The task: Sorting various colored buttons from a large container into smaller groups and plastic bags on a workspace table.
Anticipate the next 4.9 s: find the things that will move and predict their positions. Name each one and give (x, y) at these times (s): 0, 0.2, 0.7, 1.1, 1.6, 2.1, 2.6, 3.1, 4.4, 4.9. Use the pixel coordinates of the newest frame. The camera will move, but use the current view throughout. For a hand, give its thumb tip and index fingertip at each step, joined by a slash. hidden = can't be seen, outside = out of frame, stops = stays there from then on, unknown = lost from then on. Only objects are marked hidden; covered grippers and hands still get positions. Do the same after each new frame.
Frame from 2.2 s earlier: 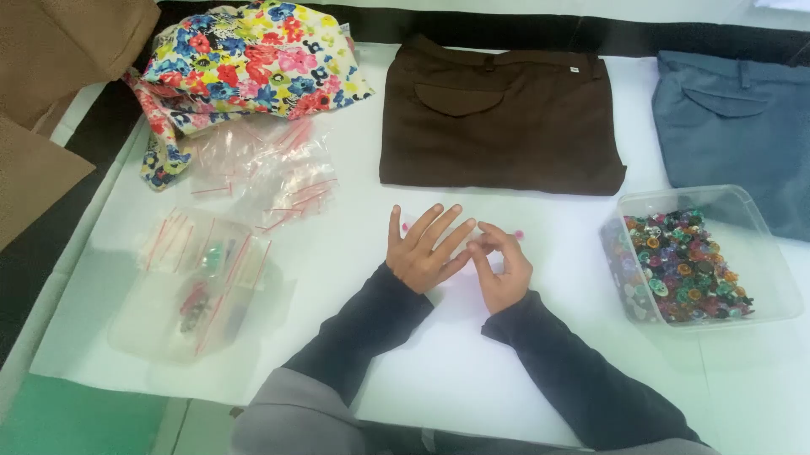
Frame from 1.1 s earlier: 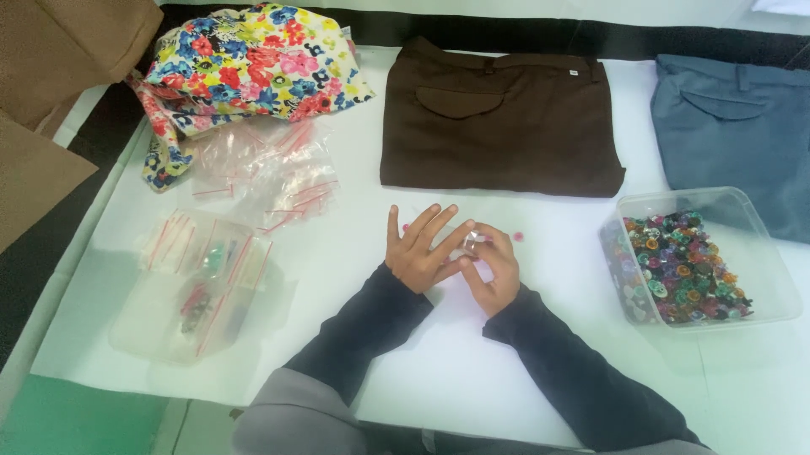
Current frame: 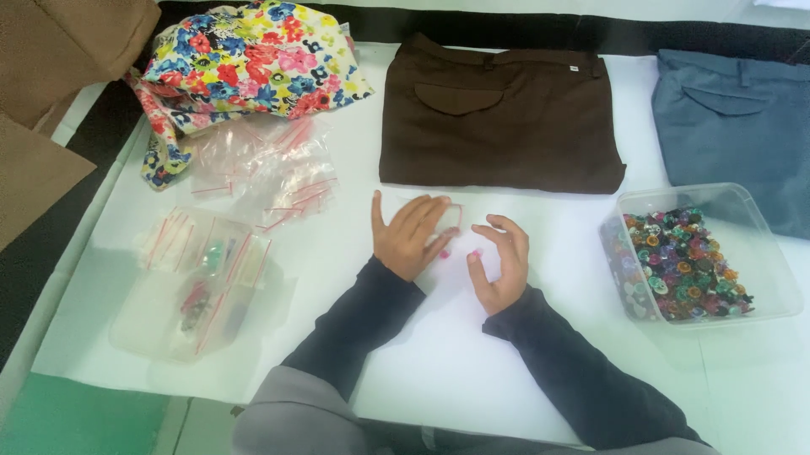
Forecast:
small clear zip bag with red seal: (440, 222) (402, 199) (450, 237) (436, 222) (418, 208) (444, 235) (405, 201) (413, 206) (411, 208) (420, 214)
pink button: (444, 254) (444, 254) (477, 241) hidden hidden hidden hidden hidden hidden hidden
left hand: (452, 229)/(446, 202) (421, 199)/(392, 169) (464, 248)/(462, 210) (449, 232)/(441, 197) (434, 213)/(417, 176) (464, 245)/(453, 206) (414, 201)/(401, 171) (427, 213)/(417, 180) (429, 208)/(404, 174) (438, 218)/(421, 186)
right hand: (469, 251)/(469, 230) (442, 265)/(441, 247) (474, 246)/(473, 242) (472, 247)/(467, 225) (456, 251)/(452, 232) (455, 271)/(445, 235) (469, 263)/(459, 246) (460, 261)/(457, 258) (468, 245)/(474, 219) (477, 238)/(472, 216)

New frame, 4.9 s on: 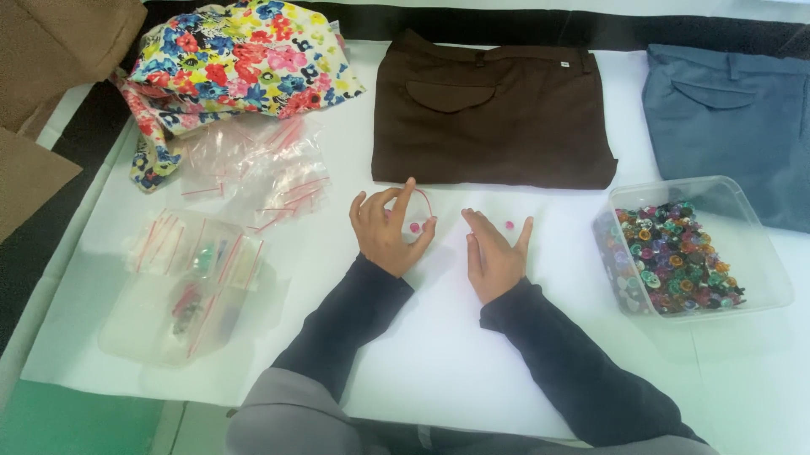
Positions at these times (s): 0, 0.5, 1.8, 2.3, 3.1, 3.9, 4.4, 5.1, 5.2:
small clear zip bag with red seal: (414, 212) (452, 243) (453, 245) (415, 217) (394, 203) (465, 249) (465, 261) (404, 218) (414, 222)
pink button: (509, 225) hidden (472, 241) hidden hidden hidden hidden hidden hidden
left hand: (432, 216)/(414, 184) (462, 252)/(465, 219) (465, 254)/(468, 220) (437, 222)/(411, 185) (416, 206)/(386, 176) (471, 267)/(472, 226) (485, 280)/(476, 233) (432, 214)/(392, 187) (445, 226)/(407, 194)
right hand: (472, 235)/(466, 213) (469, 246)/(475, 210) (467, 242)/(469, 236) (463, 243)/(461, 215) (424, 243)/(407, 231) (497, 250)/(496, 235) (490, 265)/(484, 238) (466, 241)/(469, 235) (477, 231)/(482, 225)

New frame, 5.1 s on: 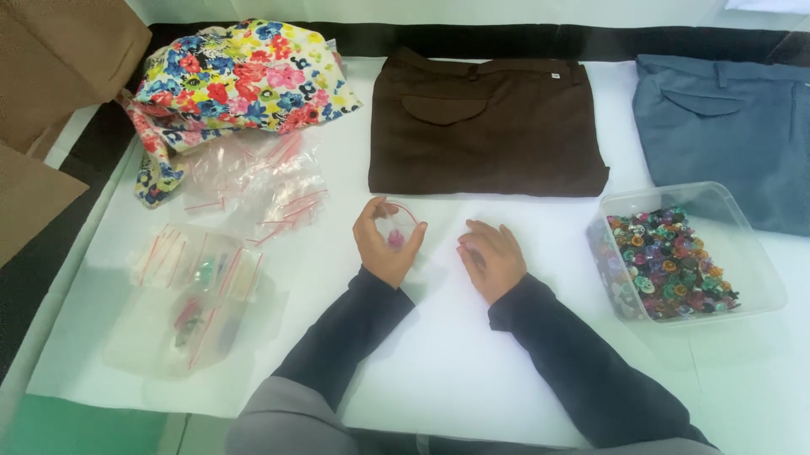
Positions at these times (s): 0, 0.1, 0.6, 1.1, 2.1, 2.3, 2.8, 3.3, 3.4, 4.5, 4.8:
small clear zip bag with red seal: (397, 229) (407, 232) (443, 258) (465, 249) (468, 235) (465, 236) (448, 237) stops
left hand: (424, 225)/(385, 199) (437, 236)/(400, 205) (464, 271)/(448, 230) (452, 252)/(456, 242) (457, 256)/(456, 241) (451, 247)/(453, 235) (439, 247)/(441, 246) (440, 235)/(439, 227) (440, 235)/(440, 227) (445, 244)/(445, 233) (446, 243)/(445, 239)
right hand: (459, 251)/(463, 244) (470, 241)/(474, 234) (460, 273)/(458, 237) (483, 240)/(480, 240) (464, 243)/(462, 240) (466, 243)/(461, 245) (460, 251)/(460, 228) (463, 246)/(460, 233) (465, 242)/(463, 231) (469, 244)/(468, 241) (463, 246)/(464, 240)

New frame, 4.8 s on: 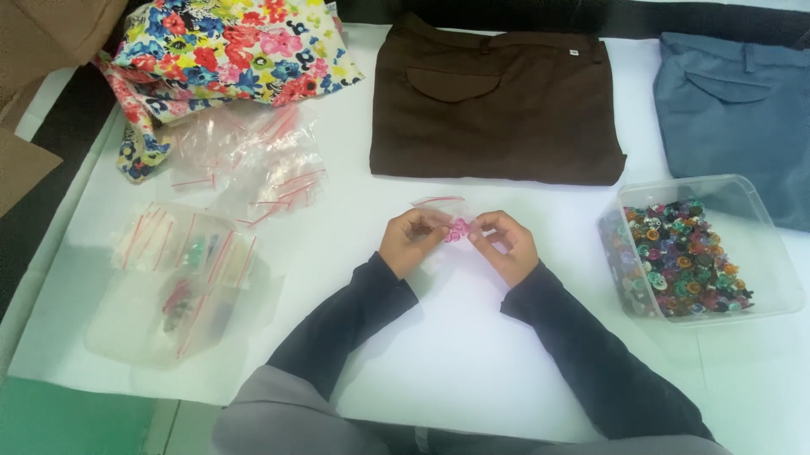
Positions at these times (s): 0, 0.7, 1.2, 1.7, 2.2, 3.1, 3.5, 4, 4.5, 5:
small clear zip bag with red seal: (447, 220) (456, 214) (446, 199) (458, 209) (459, 219) (454, 212) (468, 217) (463, 224) (460, 224) (453, 222)
left hand: (451, 229)/(449, 224) (459, 235)/(455, 223) (453, 226)/(452, 219) (457, 232)/(461, 225) (458, 236)/(458, 229) (445, 235)/(444, 211) (455, 239)/(448, 213) (463, 239)/(463, 233) (467, 243)/(459, 229) (457, 237)/(456, 226)
right hand: (469, 232)/(470, 226) (468, 234)/(472, 220) (455, 248)/(464, 215) (458, 246)/(462, 225) (459, 248)/(462, 234) (469, 230)/(465, 224) (478, 223)/(473, 223) (469, 231)/(467, 231) (470, 229)/(466, 230) (462, 243)/(463, 225)

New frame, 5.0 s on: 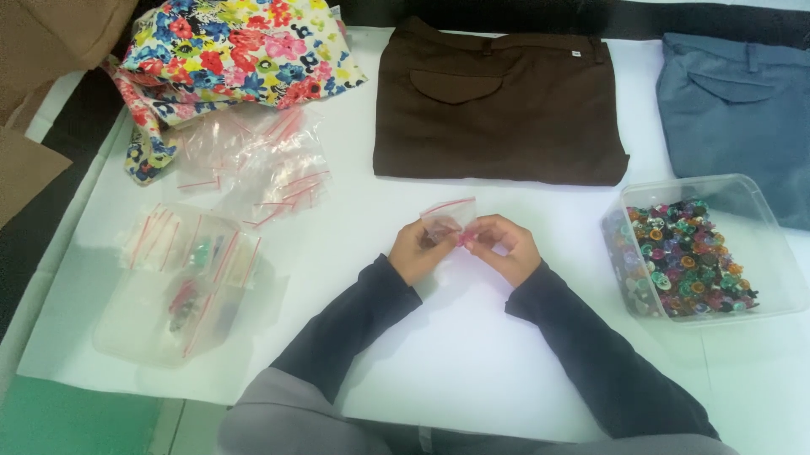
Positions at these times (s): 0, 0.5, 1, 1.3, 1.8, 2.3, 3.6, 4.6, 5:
small clear zip bag with red seal: (453, 224) (452, 214) (462, 215) (466, 213) (477, 241) (471, 245) (467, 265) (458, 259) (462, 254)
left hand: (457, 239)/(457, 228) (462, 231)/(459, 219) (462, 237)/(458, 219) (462, 229)/(462, 217) (467, 250)/(469, 246) (450, 230)/(454, 226) (465, 241)/(464, 237) (459, 234)/(455, 232) (456, 230)/(451, 229)
right hand: (463, 245)/(464, 227) (469, 238)/(470, 227) (480, 230)/(478, 221) (484, 226)/(477, 222) (486, 224)/(478, 223) (486, 225)/(477, 221) (471, 237)/(471, 236) (475, 232)/(474, 234) (484, 226)/(480, 229)

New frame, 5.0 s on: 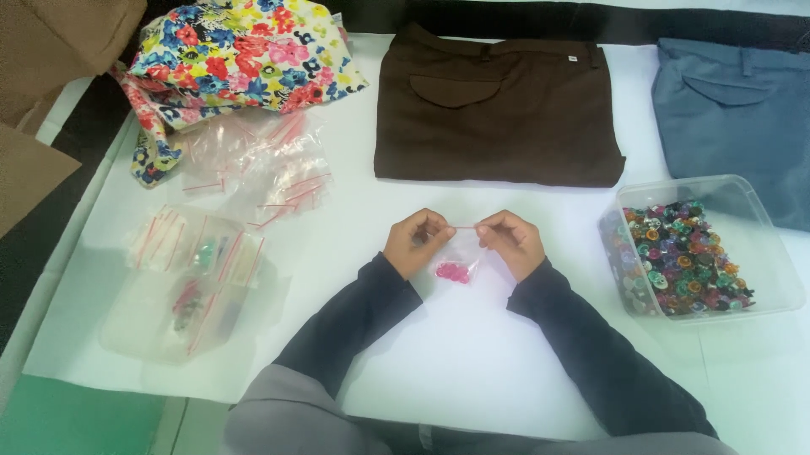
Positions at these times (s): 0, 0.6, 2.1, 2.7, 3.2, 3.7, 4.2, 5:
small clear zip bag with red seal: (459, 254) (451, 268) (223, 277) (229, 293) (241, 292) (261, 303) hidden hidden
left hand: (453, 230)/(448, 229) (452, 240)/(448, 239) (306, 314)/(287, 281) (217, 304)/(207, 303) (220, 296)/(212, 299) (234, 296)/(218, 288) (300, 311)/(298, 275) (299, 306)/(303, 291)
right hand: (480, 226)/(477, 229) (456, 242)/(454, 234) (239, 244)/(230, 242) (221, 282)/(206, 276) (330, 307)/(293, 294) (331, 292)/(313, 286) (319, 294)/(293, 278) (330, 305)/(321, 295)

